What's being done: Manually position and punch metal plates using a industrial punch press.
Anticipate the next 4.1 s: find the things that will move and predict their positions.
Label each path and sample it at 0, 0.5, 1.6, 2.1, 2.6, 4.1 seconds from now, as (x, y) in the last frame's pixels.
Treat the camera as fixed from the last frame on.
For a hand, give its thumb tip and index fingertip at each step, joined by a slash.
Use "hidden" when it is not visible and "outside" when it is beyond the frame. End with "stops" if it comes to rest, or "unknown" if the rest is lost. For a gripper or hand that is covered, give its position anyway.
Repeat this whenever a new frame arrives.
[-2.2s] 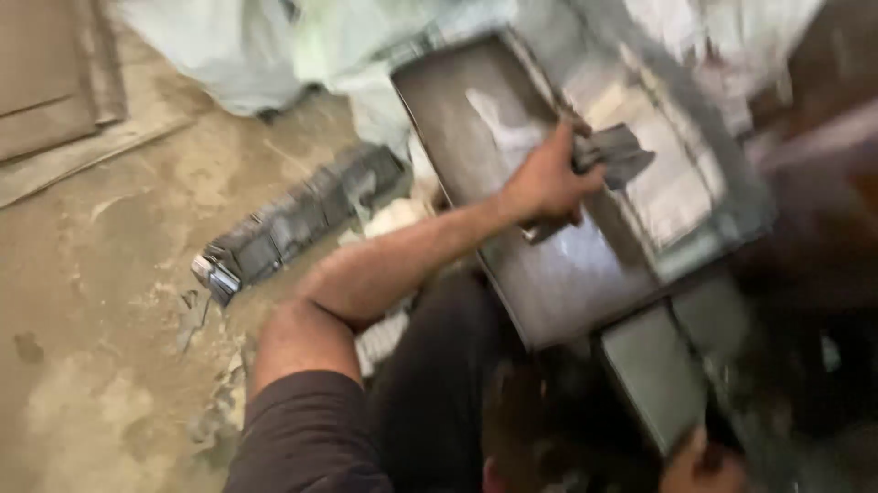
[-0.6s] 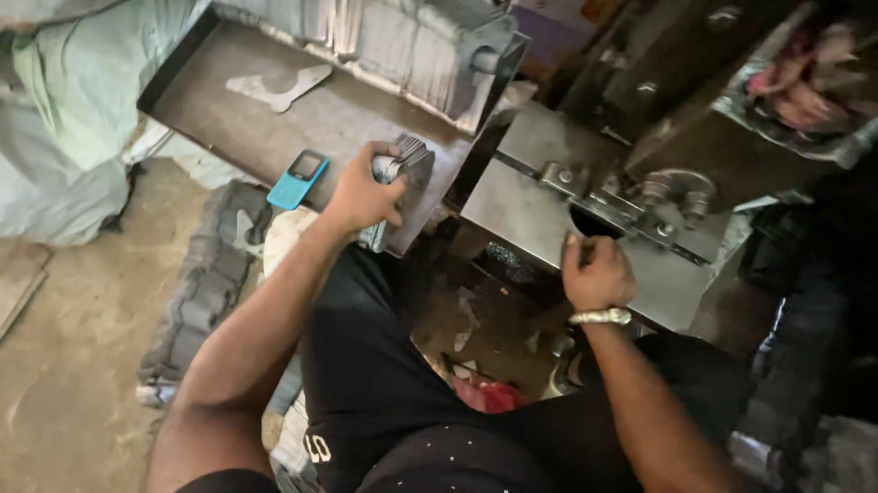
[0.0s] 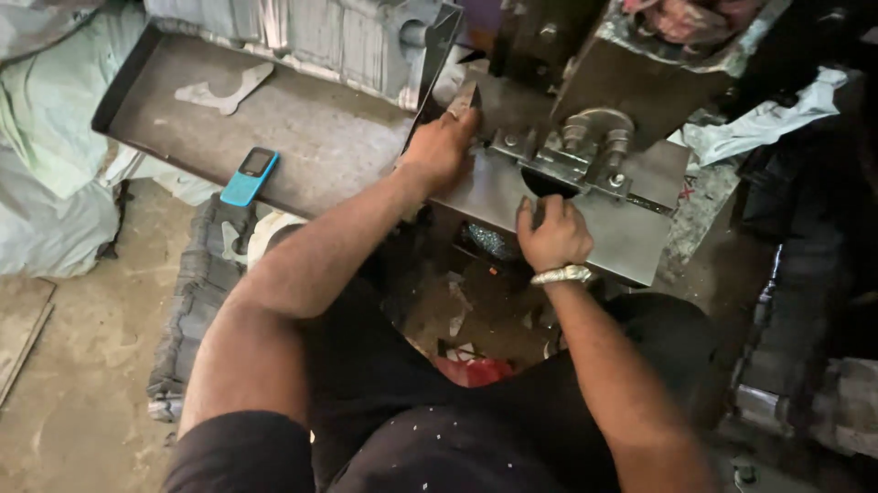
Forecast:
stack of curved metal plates: (460, 116) (475, 129) (464, 156) stops
left hand: (469, 156)/(471, 121) (455, 206)/(484, 121) (452, 197)/(452, 162) (455, 191)/(458, 163) (444, 192)/(452, 175) (540, 259)/(553, 234)
right hand: (527, 201)/(544, 206) (528, 203)/(545, 206) (529, 206)/(541, 210) (522, 204)/(538, 207) (522, 208)/(537, 210) (579, 244)/(569, 213)

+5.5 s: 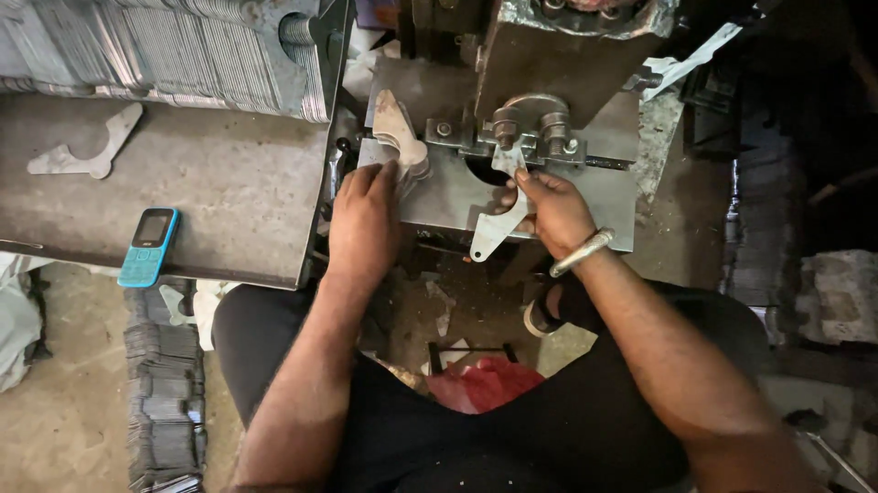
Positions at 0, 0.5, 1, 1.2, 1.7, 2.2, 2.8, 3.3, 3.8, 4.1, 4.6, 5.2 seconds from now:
curved metal plate: (512, 205) (599, 216) (606, 185) (619, 152) (619, 152) (619, 152) (619, 152) hidden hidden hidden hidden hidden
curved metal plate: hidden (516, 187) (524, 185) (519, 184) (514, 238) (512, 202) (508, 194) (611, 173) (613, 150) stops
curved metal plate: hidden hidden hidden hidden hidden hidden (496, 182) (525, 176) (524, 174) (514, 182) (518, 203) (504, 195)
left hand: (397, 191)/(396, 164) (511, 235)/(513, 209) (515, 238)/(519, 207) (514, 235)/(517, 204) (508, 237)/(497, 205) (402, 198)/(391, 171) (474, 240)/(481, 213) (518, 229)/(519, 200) (517, 234)/(520, 204) (510, 238)/(512, 205) (398, 185)/(387, 161) (395, 182)/(387, 163)
right hand: (522, 174)/(510, 185) (618, 191)/(612, 190) (614, 151)/(617, 147) (598, 164)/(598, 150) (530, 241)/(522, 225) (520, 176)/(510, 188) (523, 181)/(516, 185) (625, 153)/(625, 154) (617, 152)/(628, 144) (525, 230)/(515, 194) (521, 179)/(508, 192) (514, 164)/(504, 176)

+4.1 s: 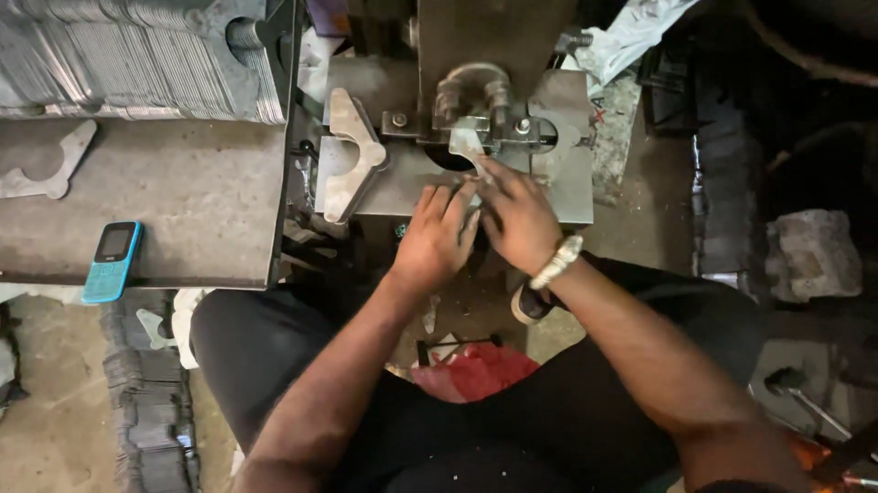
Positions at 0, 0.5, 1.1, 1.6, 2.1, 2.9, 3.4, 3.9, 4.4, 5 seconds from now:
curved metal plate: (473, 162) (484, 185) (471, 178) (523, 193) (572, 153) (565, 125) (565, 125) (565, 125) (565, 125) hidden
curved metal plate: hidden hidden hidden (387, 153) (471, 156) (454, 158) (451, 217) (462, 179) (466, 169) (557, 134)
curved metal plate: hidden hidden hidden hidden hidden hidden hidden hidden (442, 167) (472, 156)
left hand: (477, 218)/(475, 185) (361, 175)/(347, 152) (359, 173)/(350, 155) (407, 207)/(407, 170) (477, 210)/(478, 183) (481, 213)/(477, 192) (414, 199)/(395, 161) (365, 184)/(354, 157) (439, 216)/(444, 186) (466, 219)/(476, 192)
right hand: (491, 209)/(477, 174) (486, 161)/(475, 176) (478, 147)/(470, 161) (537, 182)/(528, 181) (589, 138)/(584, 139) (503, 196)/(484, 160) (481, 202)/(475, 207) (481, 151)/(474, 162) (490, 162)/(486, 169) (572, 114)/(575, 113)

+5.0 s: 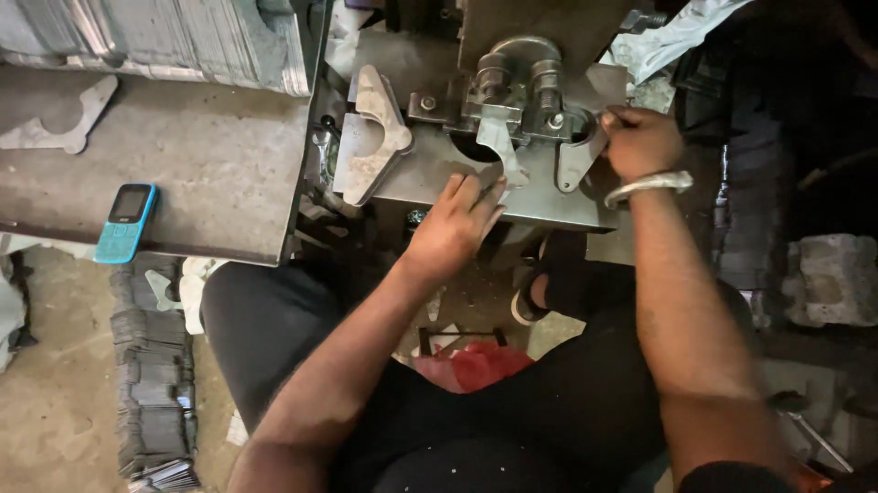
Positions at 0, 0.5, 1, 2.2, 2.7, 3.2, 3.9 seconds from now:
curved metal plate: (503, 153) (509, 152) (491, 162) (490, 187) (564, 194) (603, 146) (591, 134)
left hand: (488, 218)/(501, 190) (499, 216)/(505, 181) (493, 218)/(500, 186) (377, 177)/(375, 145) (499, 217)/(503, 187) (499, 221)/(508, 195) (503, 228)/(504, 193)
right hand: (606, 117)/(609, 115) (550, 166)/(588, 138) (541, 175)/(581, 136) (507, 154)/(498, 164) (583, 178)/(576, 179) (610, 123)/(613, 120) (515, 222)/(505, 184)

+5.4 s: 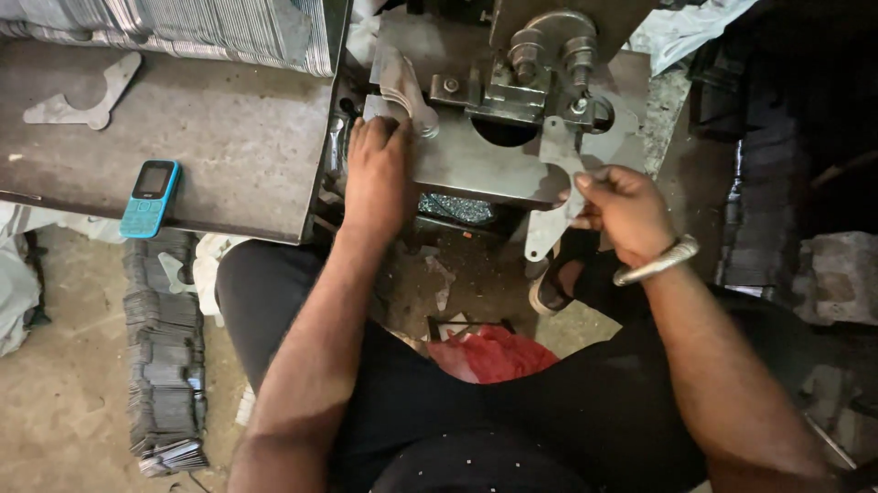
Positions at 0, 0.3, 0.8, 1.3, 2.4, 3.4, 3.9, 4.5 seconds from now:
curved metal plate: (564, 192) (624, 157) (611, 133) (623, 117) (623, 117) (623, 117) (623, 117) hidden
curved metal plate: hidden hidden hidden (483, 153) (518, 142) (512, 165) (512, 166) (623, 151)
curved metal plate: hidden hidden hidden hidden hidden hidden (457, 129) (528, 144)
left hand: (402, 155)/(408, 120) (403, 150)/(404, 122) (400, 151)/(396, 124) (461, 195)/(464, 174) (517, 203)/(521, 172) (407, 156)/(397, 124) (442, 168)/(444, 143) (521, 202)/(520, 170)
right hand: (580, 180)/(574, 183) (637, 138)/(633, 142) (623, 114)/(648, 104) (567, 158)/(588, 137) (541, 179)/(532, 155) (528, 140)/(516, 148) (531, 139)/(518, 149) (641, 133)/(639, 137)

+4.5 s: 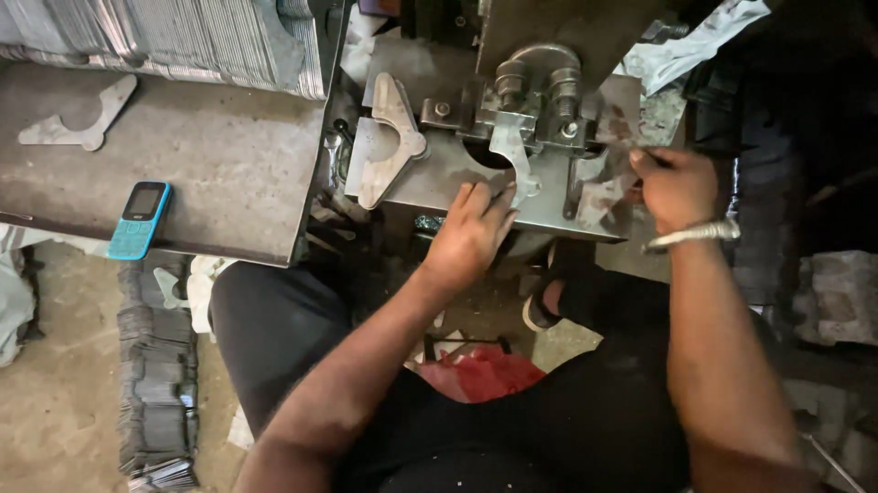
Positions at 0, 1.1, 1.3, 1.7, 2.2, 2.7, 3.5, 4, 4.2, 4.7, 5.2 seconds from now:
curved metal plate: (613, 167) (616, 136) (616, 136) (616, 136) (616, 136) hidden hidden hidden hidden hidden hidden
curved metal plate: (517, 162) (478, 221) (497, 196) (502, 177) (508, 177) (622, 146) (607, 137) stops
curved metal plate: hidden hidden hidden hidden (479, 166) (521, 154) (514, 157) (490, 197) (508, 200) (511, 179) (503, 177)
left hand: (513, 218)/(511, 187) (481, 211)/(469, 177) (412, 163)/(397, 136) (395, 177)/(392, 145) (474, 217)/(470, 187) (517, 209)/(517, 180) (510, 212)/(509, 183) (501, 229)/(493, 198) (435, 184)/(428, 150) (399, 173)/(394, 145) (464, 209)/(465, 185)
right hand: (631, 149)/(629, 153) (518, 220)/(513, 204) (522, 180)/(512, 192) (525, 156)/(516, 168) (530, 165)/(523, 172) (637, 132)/(635, 133) (551, 175)/(583, 150) (516, 234)/(505, 206) (516, 209)/(506, 205) (524, 157)/(513, 168) (522, 162)/(516, 166)

